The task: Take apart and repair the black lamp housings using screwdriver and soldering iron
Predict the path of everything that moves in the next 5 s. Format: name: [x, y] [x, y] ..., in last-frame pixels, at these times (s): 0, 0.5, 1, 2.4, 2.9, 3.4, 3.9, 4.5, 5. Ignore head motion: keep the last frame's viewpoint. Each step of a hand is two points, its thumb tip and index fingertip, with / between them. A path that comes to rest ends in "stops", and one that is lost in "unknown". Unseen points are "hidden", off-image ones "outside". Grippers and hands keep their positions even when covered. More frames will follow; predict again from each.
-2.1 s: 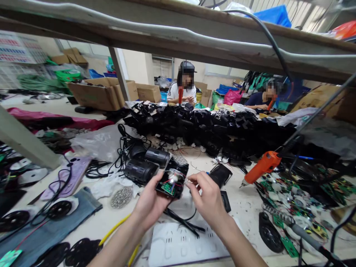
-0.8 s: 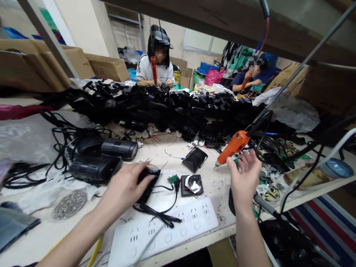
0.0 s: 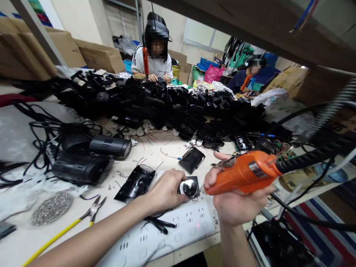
orange electric screwdriver: [244, 174] [234, 176] [232, 175] [219, 171] [220, 170] [221, 170] [222, 168] stops
yellow-handled cutters: [78, 222] [78, 222] [78, 222] [78, 222] [66, 249] [65, 237] [12, 235] [139, 199] [161, 192]
left hand: [187, 197]/[185, 187] [187, 196]/[184, 189] [188, 196]/[187, 189] [188, 199]/[188, 189] [87, 214]/[78, 222] [64, 253]/[66, 252] [16, 215]/[56, 202] [142, 200]/[161, 182] [163, 201]/[178, 183]
right hand: [277, 181]/[217, 156] [264, 183]/[206, 160] [263, 184]/[206, 161] [246, 179]/[199, 161] unknown

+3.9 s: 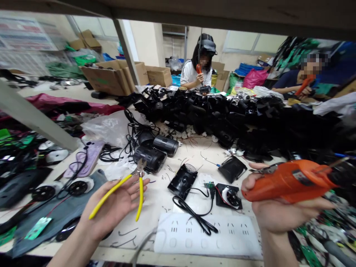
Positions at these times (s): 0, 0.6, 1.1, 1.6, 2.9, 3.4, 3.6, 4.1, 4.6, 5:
orange electric screwdriver: [289, 182] [286, 182] [285, 181] [290, 182] hidden [298, 186] [292, 184] [326, 196] [320, 200] [316, 202]
yellow-handled cutters: [129, 189] [202, 190] [214, 191] [219, 193] [138, 202] [151, 199] stops
black perforated disc: [232, 197] [232, 197] [232, 197] [232, 197] [232, 197] [232, 197] [234, 198] [234, 196] [187, 203] [176, 224]
left hand: [124, 178]/[138, 176] [192, 193]/[207, 182] [207, 201]/[222, 187] [207, 197]/[224, 190] [140, 212]/[140, 192] [218, 202]/[220, 184] [237, 210]/[233, 192] [236, 208]/[235, 193] [187, 214]/[188, 194] [177, 240]/[179, 213]
right hand: [342, 202]/[263, 172] [337, 200]/[254, 168] [319, 188]/[254, 165] [338, 195]/[256, 166] unknown

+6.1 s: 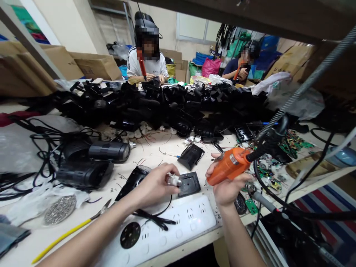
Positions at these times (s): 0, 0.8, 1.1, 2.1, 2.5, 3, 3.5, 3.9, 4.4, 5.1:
orange electric screwdriver: [229, 166] [219, 168] [218, 167] [220, 167] [221, 167] [219, 167] [230, 168] [221, 171] [216, 173] [226, 164]
white round LED plate: [174, 179] [185, 177] [187, 185] [188, 186] [189, 183] [191, 188] [188, 184] [187, 182] [184, 182] [189, 182]
small round silver motor: [176, 182] [185, 177] [188, 182] hidden hidden hidden [189, 182] [188, 180] [185, 180] [188, 180]
left hand: [178, 189]/[177, 179] [183, 182]/[180, 174] [182, 183]/[180, 181] [184, 185]/[187, 189] [188, 182]/[195, 182] [189, 185]/[198, 181] [175, 193]/[176, 185] [180, 198]/[180, 200] [190, 214]/[189, 211] [187, 185]/[195, 178]
right hand: [252, 175]/[214, 157] [241, 175]/[206, 158] [238, 172]/[205, 158] [241, 171]/[207, 158] [243, 172]/[208, 158] [240, 172]/[207, 158] [261, 179]/[209, 159] [248, 184]/[203, 160] [242, 185]/[200, 161] [253, 174]/[208, 153]

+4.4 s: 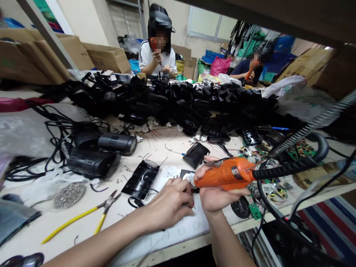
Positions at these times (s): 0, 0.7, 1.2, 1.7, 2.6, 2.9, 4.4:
orange electric screwdriver: [226, 174] [237, 166] [231, 164] [226, 160] [210, 159] [208, 158] [234, 164]
left hand: [193, 212]/[192, 209] [191, 183]/[200, 177] [191, 184]/[198, 176] [192, 184]/[197, 176] [183, 183]/[179, 183] [183, 183]/[179, 184] [188, 185]/[195, 184]
right hand: [255, 189]/[209, 161] [267, 179]/[218, 153] [260, 177]/[213, 153] [251, 170]/[208, 155] [233, 166]/[194, 152] [228, 166]/[193, 151] [264, 176]/[219, 154]

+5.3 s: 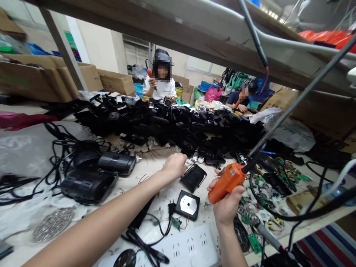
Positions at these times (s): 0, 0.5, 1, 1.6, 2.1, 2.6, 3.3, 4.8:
orange electric screwdriver: [227, 183] [225, 186] [232, 186] [231, 187] [256, 200] [248, 193] [236, 185] [217, 178]
small round silver motor: hidden hidden [193, 194] [191, 201] stops
left hand: [186, 168]/[184, 168] [195, 159]/[193, 156] [193, 200]/[181, 200] [190, 205]/[187, 210] [191, 209]/[186, 211] [195, 214]/[194, 217] [188, 206]/[187, 210] [192, 208]/[187, 210]
right hand: [246, 190]/[218, 174] [243, 193]/[215, 177] [250, 193]/[218, 179] [251, 195]/[218, 180] [294, 224]/[231, 183] unknown

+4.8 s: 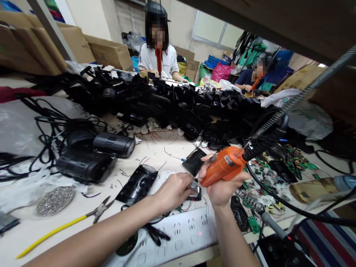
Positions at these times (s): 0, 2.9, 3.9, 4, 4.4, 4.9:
orange electric screwdriver: [224, 166] [221, 165] [215, 166] [215, 166] [222, 167] [240, 169]
small round silver motor: [194, 185] [186, 189] [186, 190] [186, 189] [186, 190] hidden
left hand: [192, 190]/[187, 193] [190, 195]/[191, 181] [189, 196]/[189, 184] [190, 196]/[189, 184] [188, 198]/[189, 183] [191, 195]/[194, 200]
right hand: [254, 175]/[204, 161] [192, 162]/[197, 158] [186, 165]/[193, 161] [185, 165]/[192, 162] [194, 163]/[198, 158] [243, 175]/[225, 159]

